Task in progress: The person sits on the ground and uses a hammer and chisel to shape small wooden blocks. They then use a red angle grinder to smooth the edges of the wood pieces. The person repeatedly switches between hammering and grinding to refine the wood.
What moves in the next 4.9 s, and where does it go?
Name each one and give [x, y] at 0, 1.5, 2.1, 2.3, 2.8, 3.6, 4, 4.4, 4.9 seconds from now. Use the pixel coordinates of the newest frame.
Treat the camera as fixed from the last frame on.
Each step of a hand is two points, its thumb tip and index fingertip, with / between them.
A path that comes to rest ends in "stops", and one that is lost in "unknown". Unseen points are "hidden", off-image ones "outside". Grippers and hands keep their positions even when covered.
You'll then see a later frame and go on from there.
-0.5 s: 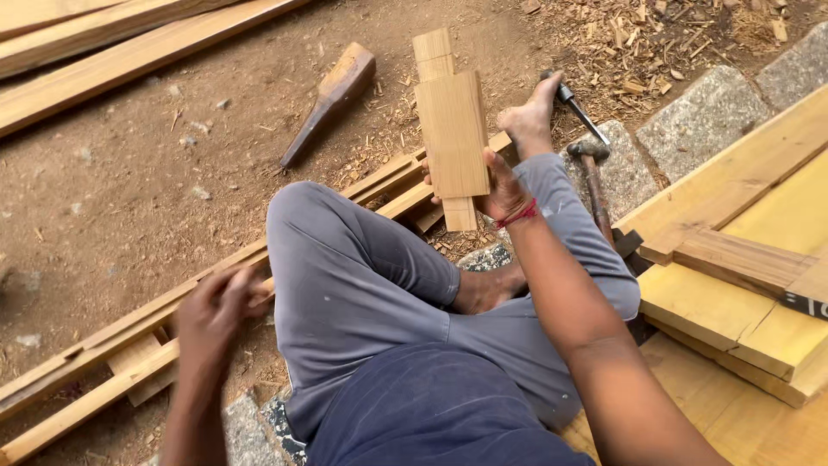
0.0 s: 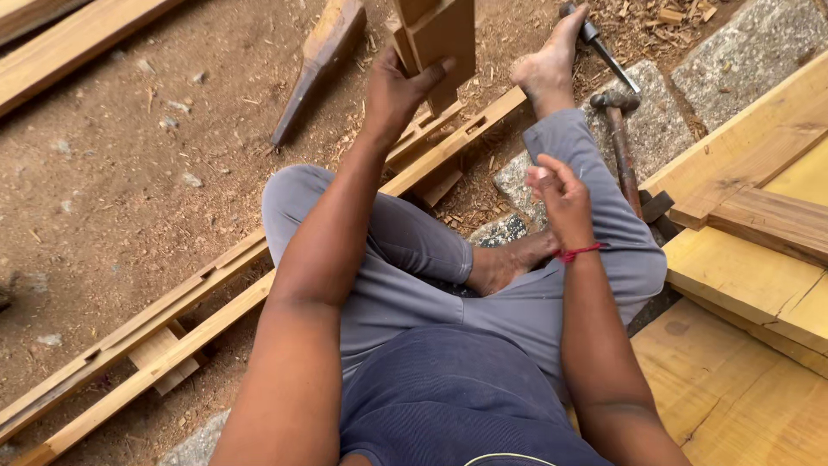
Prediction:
wooden block with tenons: [437, 41] [442, 96] [464, 90] stops
left hand: [450, 70]/[441, 49] [410, 150]/[395, 140] [437, 131]/[433, 124] [439, 131]/[428, 125] [440, 131]/[429, 132] [431, 127]/[424, 122] stops

